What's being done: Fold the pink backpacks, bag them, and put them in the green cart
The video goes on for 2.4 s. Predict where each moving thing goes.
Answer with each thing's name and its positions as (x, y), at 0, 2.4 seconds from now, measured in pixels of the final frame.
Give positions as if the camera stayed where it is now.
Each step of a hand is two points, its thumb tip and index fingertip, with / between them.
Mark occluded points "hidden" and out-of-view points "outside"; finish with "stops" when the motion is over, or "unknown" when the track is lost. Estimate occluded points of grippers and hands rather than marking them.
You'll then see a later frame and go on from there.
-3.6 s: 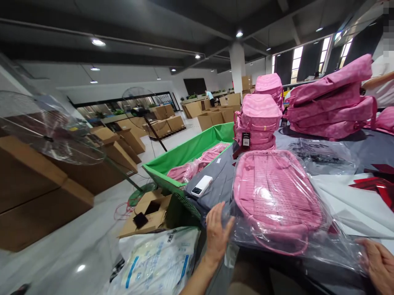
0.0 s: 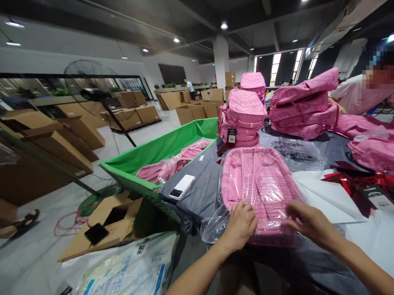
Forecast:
left hand: (257, 217)/(255, 224) (232, 214)/(230, 217)
right hand: (279, 215)/(289, 215) (255, 235)/(264, 243)

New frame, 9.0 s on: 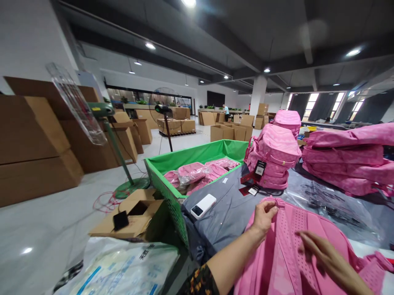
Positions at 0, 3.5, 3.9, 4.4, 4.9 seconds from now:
pink backpack: (295, 254) (300, 267) (293, 272) outside (283, 271)
left hand: (281, 206)/(278, 205) outside (289, 212)/(283, 206) (283, 245)/(286, 241) (274, 211)/(272, 208)
right hand: (296, 235)/(293, 236) (304, 215)/(306, 210) (311, 227)/(309, 217) (321, 271)/(315, 257) (288, 219)/(288, 215)

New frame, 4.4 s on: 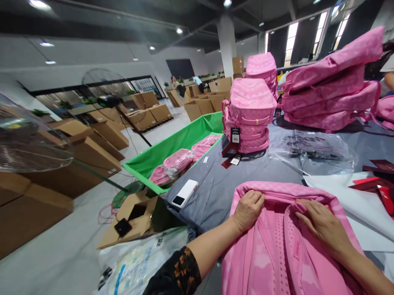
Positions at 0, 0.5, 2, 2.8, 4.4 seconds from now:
pink backpack: (286, 244) (268, 219) (263, 205) (267, 212) (273, 211)
left hand: (265, 205)/(268, 200) (256, 175)/(254, 172) (267, 168)/(262, 160) (275, 232)/(275, 225) (286, 220)/(280, 194)
right hand: (300, 217)/(296, 205) (270, 178)/(271, 173) (273, 205)/(267, 191) (271, 233)/(266, 231) (296, 168)/(292, 166)

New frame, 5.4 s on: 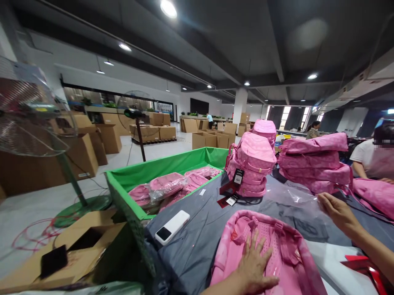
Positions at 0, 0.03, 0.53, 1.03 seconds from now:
pink backpack: (268, 262) (268, 266) outside outside
clear plastic bag: (297, 201) (295, 203) (295, 246) (282, 247)
left hand: (285, 285)/(278, 250) (289, 280)/(280, 249) (273, 252)/(263, 248) (270, 239)/(267, 257)
right hand: (318, 197)/(320, 208) (316, 201)/(318, 212) (291, 261)/(293, 272) (286, 260)/(289, 271)

